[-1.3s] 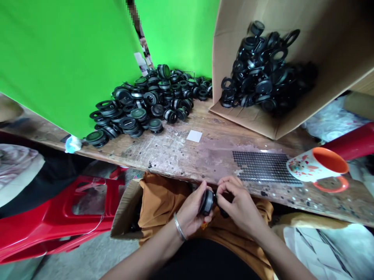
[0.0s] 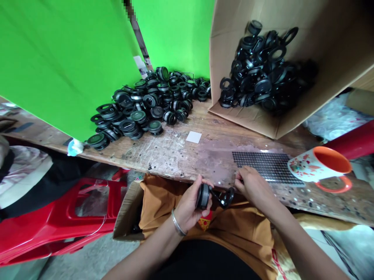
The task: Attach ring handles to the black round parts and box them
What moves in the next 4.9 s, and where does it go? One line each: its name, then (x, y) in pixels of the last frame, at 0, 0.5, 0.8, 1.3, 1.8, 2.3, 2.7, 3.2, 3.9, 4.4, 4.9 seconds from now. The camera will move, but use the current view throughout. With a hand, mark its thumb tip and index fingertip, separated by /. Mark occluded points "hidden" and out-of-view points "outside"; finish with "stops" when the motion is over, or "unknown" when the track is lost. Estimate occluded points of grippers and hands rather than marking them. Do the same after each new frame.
black round part with ring handle: (205, 196) (206, 197) (205, 198) (203, 198) (206, 205) (195, 200) (198, 196) (200, 197) (204, 202) (202, 200) (200, 196)
left hand: (202, 174)/(212, 186) (201, 179)/(208, 186) (200, 180)/(207, 187) (198, 176)/(210, 188) (204, 180)/(217, 191) (186, 175)/(200, 195) (191, 175)/(201, 190) (193, 175)/(201, 189) (199, 179)/(206, 194) (197, 178)/(205, 194) (194, 176)/(201, 189)
right hand: (240, 179)/(239, 182) (224, 196)/(221, 198) (223, 198)/(218, 196) (222, 210)/(216, 198) (229, 219)/(228, 215) (245, 181)/(243, 182) (241, 178)/(241, 182) (221, 203)/(221, 207) (215, 209)/(217, 214) (215, 215)/(206, 213) (242, 176)/(241, 177)

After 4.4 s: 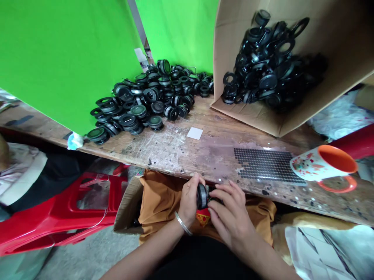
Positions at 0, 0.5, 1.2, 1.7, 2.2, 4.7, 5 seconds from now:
black round part with ring handle: (202, 196) (199, 193) (201, 194) (200, 196) (196, 190) hidden hidden
left hand: (197, 174)/(204, 190) (194, 172)/(201, 185) (194, 173)/(201, 186) (192, 174)/(200, 188) (189, 169)/(198, 185) unknown
right hand: (214, 212)/(206, 210) (243, 173)/(242, 174) (223, 188)/(223, 193) (220, 193)/(213, 191) (224, 184)/(219, 175) (209, 129)/(210, 125) (209, 129)/(210, 125)

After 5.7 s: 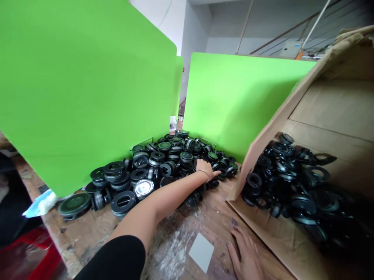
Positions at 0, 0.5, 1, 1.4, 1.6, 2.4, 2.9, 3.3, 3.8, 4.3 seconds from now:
black round part with folded ring: hidden hidden hidden hidden (209, 176) outside outside outside outside outside
left hand: (221, 172)/(208, 167) (210, 159)/(206, 156) (210, 165)/(207, 162) (212, 163)/(209, 163) (217, 174)/(211, 166) outside outside outside outside outside
right hand: (229, 244)/(231, 232) (230, 242)/(230, 231) (231, 242)/(230, 230) (233, 242)/(230, 230) (232, 241)/(231, 230) outside outside outside outside outside

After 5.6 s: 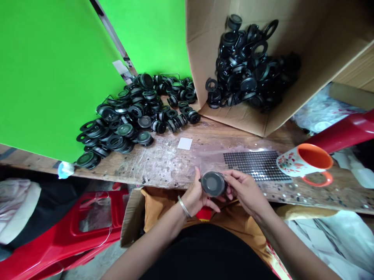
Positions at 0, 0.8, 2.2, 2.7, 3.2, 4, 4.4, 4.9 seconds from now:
black round part with folded ring: (213, 184) (212, 181) (147, 131) (152, 129) stops
black round part with ring handle: hidden hidden hidden hidden hidden (221, 123) (196, 163) (200, 182)
left hand: (198, 167)/(223, 182) (208, 170)/(220, 178) (140, 135)/(140, 122) (190, 170)/(193, 161) (192, 167)/(193, 165) (192, 166)/(193, 163) (198, 162)/(197, 154) (209, 187)/(210, 181)

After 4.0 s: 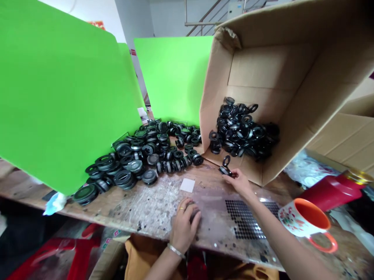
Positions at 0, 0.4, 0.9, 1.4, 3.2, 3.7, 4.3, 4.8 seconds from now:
black round part with ring handle: (225, 169) (203, 209) (209, 233) (206, 224) hidden (199, 224) (200, 228) (206, 233)
left hand: (197, 212)/(198, 208) (205, 207)/(203, 199) (218, 241)/(218, 232) (202, 206)/(209, 215) unknown
right hand: (223, 175)/(228, 174) (208, 224)/(211, 214) (214, 223)/(207, 229) (231, 210)/(224, 213) (217, 252)/(208, 237) (237, 215)/(235, 219) (226, 224)/(224, 225) (221, 226)/(218, 227)

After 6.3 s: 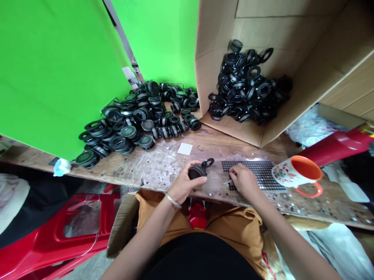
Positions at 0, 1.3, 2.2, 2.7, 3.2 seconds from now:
black round part with ring handle: (198, 172) (201, 182) (195, 185) (195, 183) (200, 187)
left hand: (208, 179)/(200, 164) (198, 171)/(204, 177) (192, 163)/(203, 174) (188, 162)/(199, 173) (191, 168)/(201, 177)
right hand: (233, 172)/(231, 175) (211, 175)/(210, 178) (233, 175)/(231, 179) (229, 174)/(228, 176) (213, 180)/(212, 183)

